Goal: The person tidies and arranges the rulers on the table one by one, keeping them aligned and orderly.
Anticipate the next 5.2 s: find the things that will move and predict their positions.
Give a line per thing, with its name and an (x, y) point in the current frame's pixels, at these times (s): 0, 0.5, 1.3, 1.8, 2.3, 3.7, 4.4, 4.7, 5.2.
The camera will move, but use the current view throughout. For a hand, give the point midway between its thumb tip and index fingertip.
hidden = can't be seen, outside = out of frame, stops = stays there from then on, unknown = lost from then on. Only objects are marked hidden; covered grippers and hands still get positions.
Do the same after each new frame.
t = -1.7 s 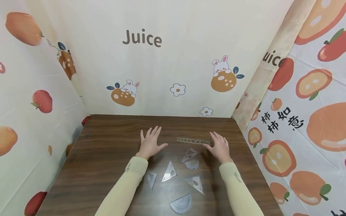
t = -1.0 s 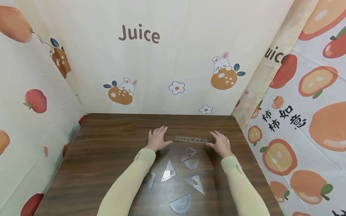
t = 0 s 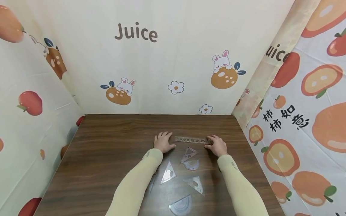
straight stencil ruler: (192, 140) (192, 140) (189, 142) (188, 143) (186, 145) (177, 135) (167, 135) (164, 136) (163, 137)
left hand: (174, 140) (174, 142) (175, 142) (175, 145) (174, 147) (163, 139) (154, 142) (151, 142) (150, 142)
right hand: (207, 142) (207, 142) (204, 144) (202, 145) (201, 145) (193, 134) (184, 132) (181, 132) (178, 133)

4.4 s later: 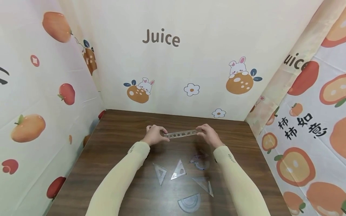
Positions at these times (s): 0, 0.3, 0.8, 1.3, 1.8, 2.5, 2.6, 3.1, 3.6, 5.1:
straight stencil ruler: (181, 134) (178, 135) (177, 135) (173, 137) (172, 141) (169, 133) (169, 133) (168, 132) (167, 137) (140, 137)
left hand: (168, 138) (166, 138) (165, 138) (162, 139) (161, 143) (159, 138) (160, 138) (160, 138) (159, 144) (134, 143)
right hand: (197, 132) (195, 132) (191, 132) (187, 132) (185, 131) (180, 128) (179, 128) (174, 130) (169, 136) (141, 136)

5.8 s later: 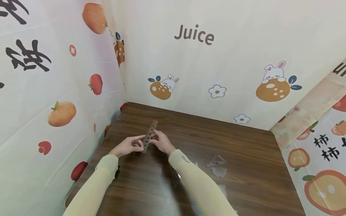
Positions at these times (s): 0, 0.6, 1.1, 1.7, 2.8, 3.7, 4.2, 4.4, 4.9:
straight stencil ruler: (149, 136) (140, 140) (135, 142) stops
left hand: (143, 143) (134, 146) (128, 148) (126, 152) (125, 155) (125, 155) (125, 154) (126, 152) (135, 147)
right hand: (150, 136) (140, 139) (135, 142) (134, 144) (133, 145) (132, 145) (135, 144) (140, 143) (149, 140)

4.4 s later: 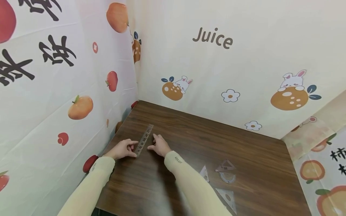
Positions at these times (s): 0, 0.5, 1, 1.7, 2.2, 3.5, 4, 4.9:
left hand: (137, 149) (146, 145) (155, 144) (170, 148) (179, 157) (183, 168) (180, 169) (179, 168)
right hand: (150, 141) (159, 139) (169, 140) (183, 144) (191, 150) (186, 177) (186, 176) (188, 173)

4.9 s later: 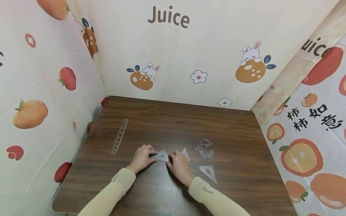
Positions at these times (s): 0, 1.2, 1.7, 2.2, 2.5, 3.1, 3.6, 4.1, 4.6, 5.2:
clear set square with triangular cutout: (161, 157) (153, 147) (145, 144) (136, 143) (133, 144) (131, 147) (131, 149) stops
left hand: (157, 158) (149, 150) (140, 146) (131, 145) (128, 146) (127, 150) (125, 152) stops
right hand: (167, 161) (159, 151) (150, 147) (141, 147) (138, 147) (137, 151) (136, 152) stops

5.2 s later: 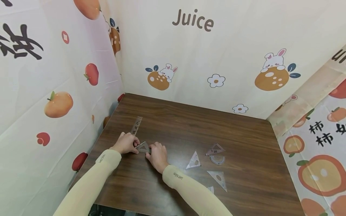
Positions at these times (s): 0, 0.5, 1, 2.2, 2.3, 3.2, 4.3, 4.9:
left hand: (137, 151) (139, 149) (146, 146) (169, 143) (171, 143) (188, 146) (196, 157) (190, 157)
right hand: (147, 151) (150, 149) (158, 144) (186, 141) (189, 141) (204, 146) (206, 158) (203, 158)

